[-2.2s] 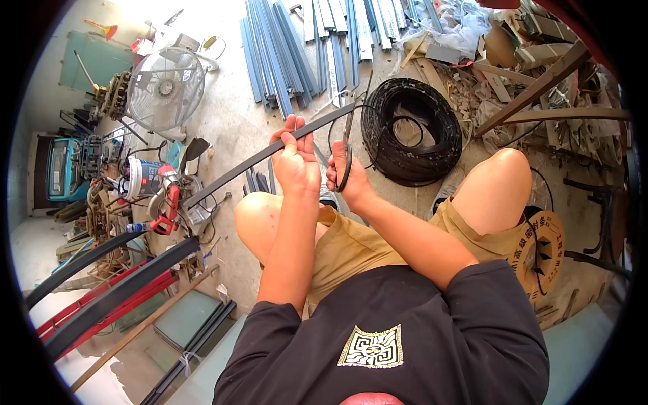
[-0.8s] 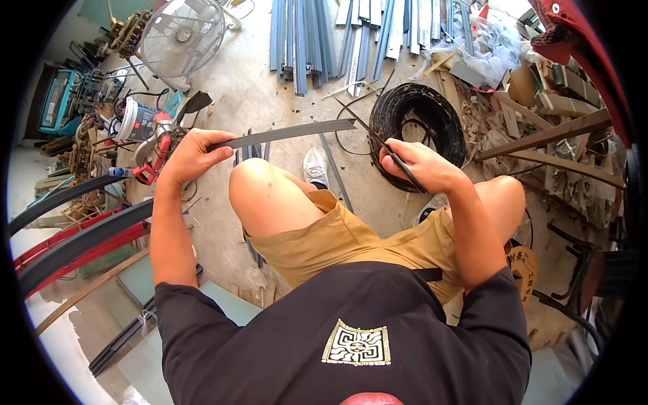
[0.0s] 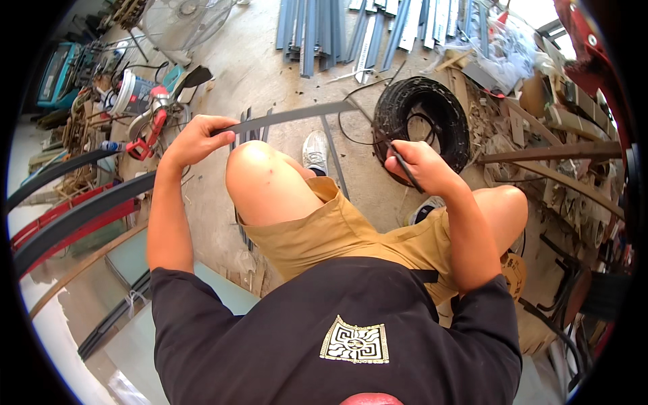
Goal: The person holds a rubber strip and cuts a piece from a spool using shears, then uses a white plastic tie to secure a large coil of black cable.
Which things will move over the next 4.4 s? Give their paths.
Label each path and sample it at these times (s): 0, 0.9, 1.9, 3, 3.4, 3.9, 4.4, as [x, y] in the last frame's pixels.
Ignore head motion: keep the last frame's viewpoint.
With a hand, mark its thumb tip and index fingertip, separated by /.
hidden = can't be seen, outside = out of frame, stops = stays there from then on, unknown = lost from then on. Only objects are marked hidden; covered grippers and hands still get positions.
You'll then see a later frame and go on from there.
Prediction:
black-handled metal shears: [390, 148] [388, 190] [381, 196] stops
dark gray flat strip: [283, 117] [229, 162] [237, 144] stops
dark gray flat strip: [335, 157] [335, 157] [335, 157] [335, 157] [335, 157] [335, 157] [328, 91]
black rubber cord from a coil: [340, 127] [340, 127] [364, 150] [343, 141] [387, 120] [392, 168] [398, 121]
left hand: [235, 134]/[238, 128] [240, 188]/[234, 181] [289, 148]/[292, 145] [335, 150]/[344, 151] [326, 137]/[327, 134] [328, 128]/[319, 123] [329, 83]/[331, 85]
right hand: [381, 163]/[401, 164] [383, 198]/[402, 201] [381, 152]/[382, 150] [345, 136]/[347, 145] [382, 109]/[368, 124] [393, 168]/[391, 180] [401, 121]/[398, 121]

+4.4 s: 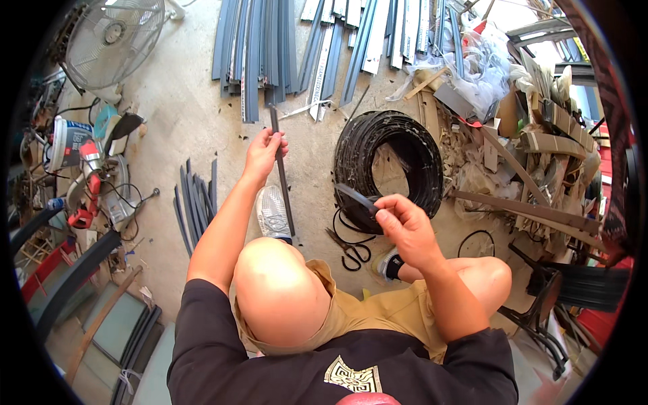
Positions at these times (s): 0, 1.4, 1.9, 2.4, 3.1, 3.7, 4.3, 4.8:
dark gray flat strip: [281, 172] [265, 294] [259, 289] [265, 286] [276, 280] [270, 284] stops
black rubber cord from a coil: [375, 210] [422, 237] [417, 238] [417, 243] [416, 247] [423, 241] stops
left hand: [278, 132]/[281, 132] [352, 230]/[348, 223] [353, 232]/[346, 223] [358, 236]/[349, 224] [367, 242]/[361, 230] [367, 236]/[359, 223] stops
right hand: [379, 211]/[375, 209] [437, 242]/[437, 234] [432, 243]/[432, 236] [431, 247]/[432, 242] [423, 250]/[422, 243] [439, 243]/[436, 236] stops

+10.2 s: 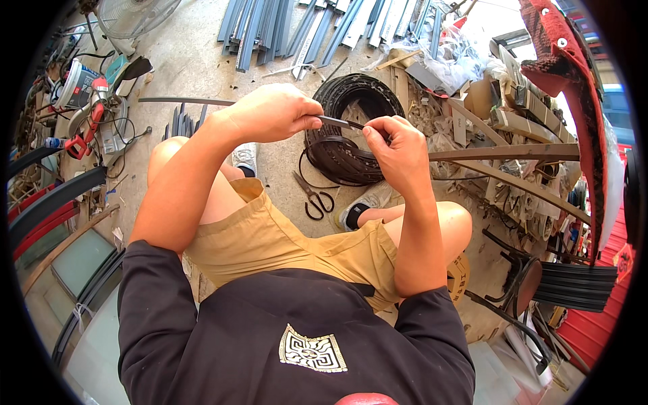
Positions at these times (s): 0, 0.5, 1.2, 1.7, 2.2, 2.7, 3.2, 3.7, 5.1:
dark gray flat strip: [229, 103] [230, 102] [239, 100] stops
right hand: [370, 127]/[371, 127] [364, 131]/[365, 130] [359, 133]/[360, 131] [358, 133]/[360, 130] [360, 130]/[360, 125] [358, 132]/[358, 128] stops

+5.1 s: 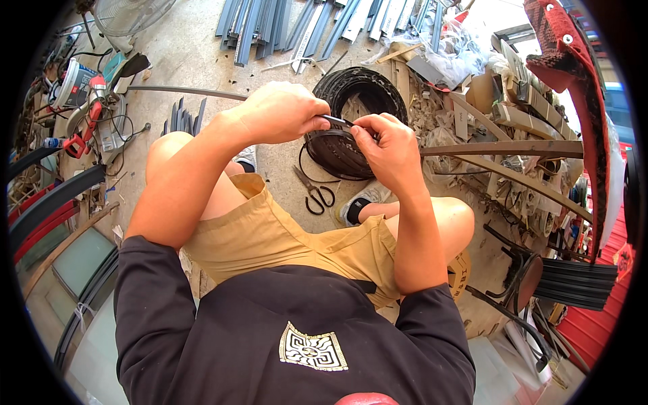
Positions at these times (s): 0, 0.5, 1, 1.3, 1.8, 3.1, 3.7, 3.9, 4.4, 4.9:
dark gray flat strip: [239, 97] [238, 98] [238, 99] [239, 100] [240, 101] [239, 103] [244, 101] [245, 102] [246, 110] [246, 110]

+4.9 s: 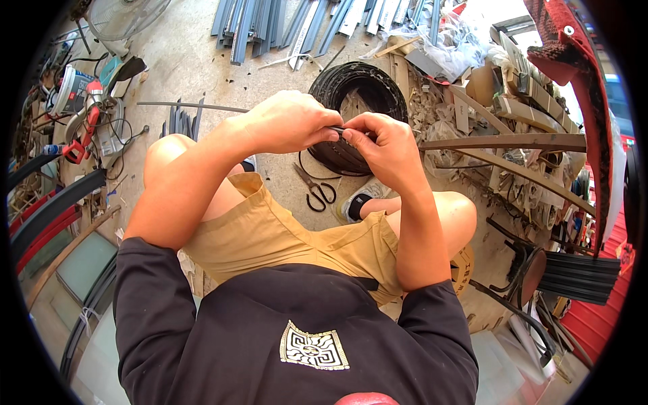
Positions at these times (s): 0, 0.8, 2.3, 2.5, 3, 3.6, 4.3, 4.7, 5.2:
dark gray flat strip: [242, 110] [237, 112] [285, 2] outside outside outside [364, 0] [380, 8] [407, 7]
black rubber cord from a coil: [344, 132] [351, 129] [358, 108] [344, 105] [328, 104] [340, 110] [328, 125] [305, 149] [312, 153]
left hand: [333, 136]/[333, 125] [330, 132]/[321, 125] [306, 49]/outside [319, 46]/[305, 9] [302, 29]/[305, 14] [309, 36]/[323, 41] [334, 70]/[354, 42] [330, 76]/[355, 44] [341, 89]/[366, 62]
right hand: [349, 132]/[353, 127] [355, 132]/[360, 124] [357, 103]/[358, 107] [342, 103]/[343, 107] [329, 108]/[330, 103] [343, 98]/[344, 96] [353, 89]/[350, 81] [345, 94]/[346, 89] [355, 99]/[358, 97]

